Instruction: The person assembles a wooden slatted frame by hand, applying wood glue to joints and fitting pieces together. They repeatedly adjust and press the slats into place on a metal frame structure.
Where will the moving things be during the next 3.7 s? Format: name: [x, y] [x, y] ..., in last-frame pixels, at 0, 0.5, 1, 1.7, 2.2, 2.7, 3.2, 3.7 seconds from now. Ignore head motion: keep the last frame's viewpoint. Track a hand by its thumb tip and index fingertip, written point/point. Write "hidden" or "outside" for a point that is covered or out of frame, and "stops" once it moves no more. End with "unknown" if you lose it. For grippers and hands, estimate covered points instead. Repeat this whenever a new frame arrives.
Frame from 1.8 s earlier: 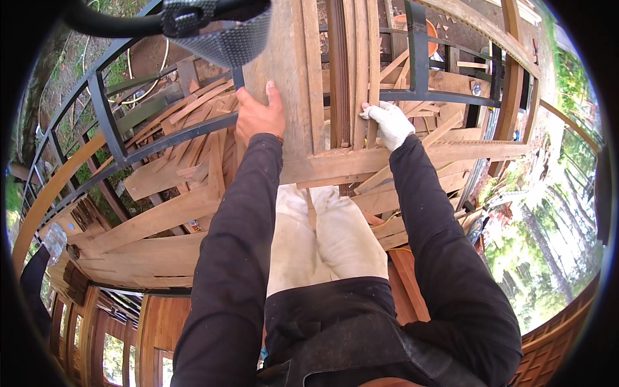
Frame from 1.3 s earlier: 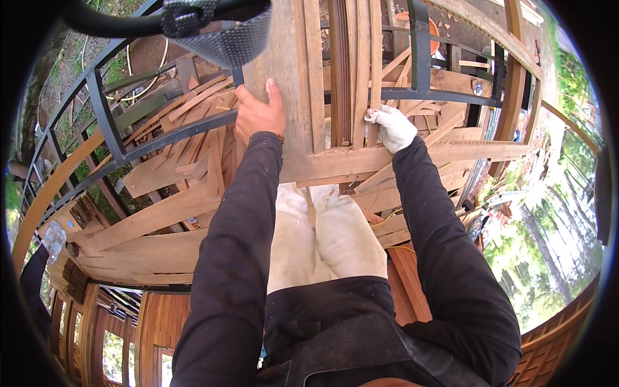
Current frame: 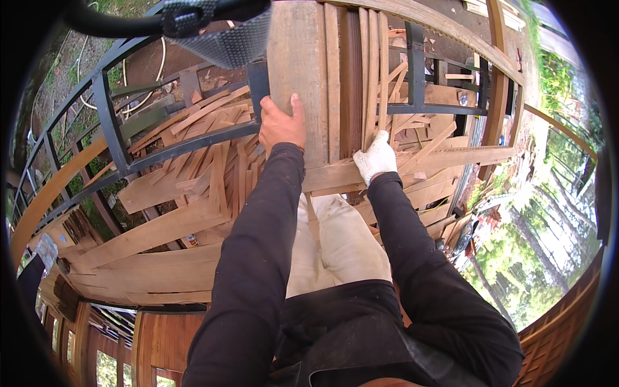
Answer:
short wooden spacer stick: hidden hidden [418, 154] [393, 169] [387, 167] [383, 160] [384, 157] [386, 149]
left hand: [295, 97]/[267, 101] [298, 97]/[270, 100] [296, 97]/[268, 100] [287, 97]/[257, 100] [281, 96]/[256, 103] [277, 97]/[252, 103] [277, 96]/[252, 102] [278, 94]/[256, 104]
right hand: [360, 151]/[377, 140] [363, 151]/[379, 145] [399, 151]/[420, 150] [408, 196]/[411, 191] [400, 185]/[404, 183] [398, 174]/[406, 168] [398, 168]/[405, 158] [405, 158]/[406, 146]

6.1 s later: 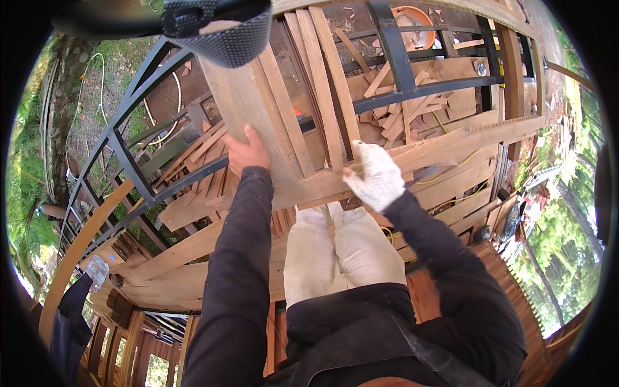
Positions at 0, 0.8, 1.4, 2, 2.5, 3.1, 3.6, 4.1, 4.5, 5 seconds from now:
long narrow wooden slat: [324, 87] [330, 88] [401, 125] [434, 182] stops
long narrow wooden slat: [313, 87] [313, 87] [313, 87] [313, 87] [313, 87] [313, 87] [324, 77] [320, 79] [317, 79] [322, 81]
long narrow wooden slat: [340, 83] [340, 83] [340, 83] [340, 83] [347, 82] [355, 92] stops
left hand: [248, 125]/[231, 133] [254, 119]/[238, 129] [248, 121]/[235, 128] [248, 152]/[256, 152] [244, 156]/[253, 154] [249, 164]/[258, 163] [257, 173]/[262, 173] [256, 171]/[260, 171] [256, 175]/[261, 175] [264, 179]/[267, 180]
right hand: [349, 173]/[358, 143] [352, 167]/[362, 161] [380, 205]/[387, 200] [422, 164]/[436, 167] [315, 142]/[345, 116] [342, 159]/[342, 146] [321, 91]/[329, 59] [315, 100]/[332, 76] [308, 96]/[325, 80] [315, 103]/[329, 92]

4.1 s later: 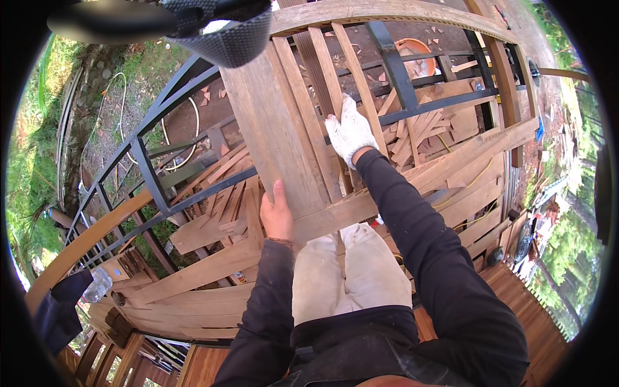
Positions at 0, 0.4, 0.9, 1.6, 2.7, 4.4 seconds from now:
long narrow wooden slat: [336, 97] [332, 100] [337, 101] [350, 104] [418, 197] [425, 203]
left hand: [276, 180]/[279, 185] [276, 184]/[280, 189] [283, 189]/[285, 194] [282, 192]/[283, 195] [260, 164]/[266, 167] [267, 168]/[273, 172]
right hand: [331, 116]/[345, 96] [325, 116]/[339, 103] [331, 121]/[343, 113] [341, 128]/[352, 125] [402, 232]/[404, 228] [408, 234]/[415, 225]

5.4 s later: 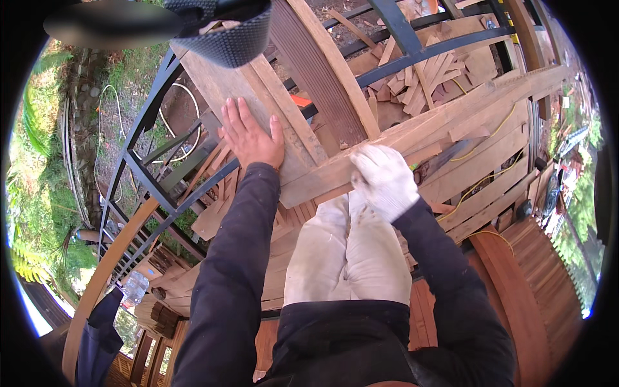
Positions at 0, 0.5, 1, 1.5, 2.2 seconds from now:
right hand: [363, 178]/[361, 162] [335, 165]/[336, 145] [331, 150]/[331, 135] [324, 157]/[331, 153] [403, 121]/[404, 109]

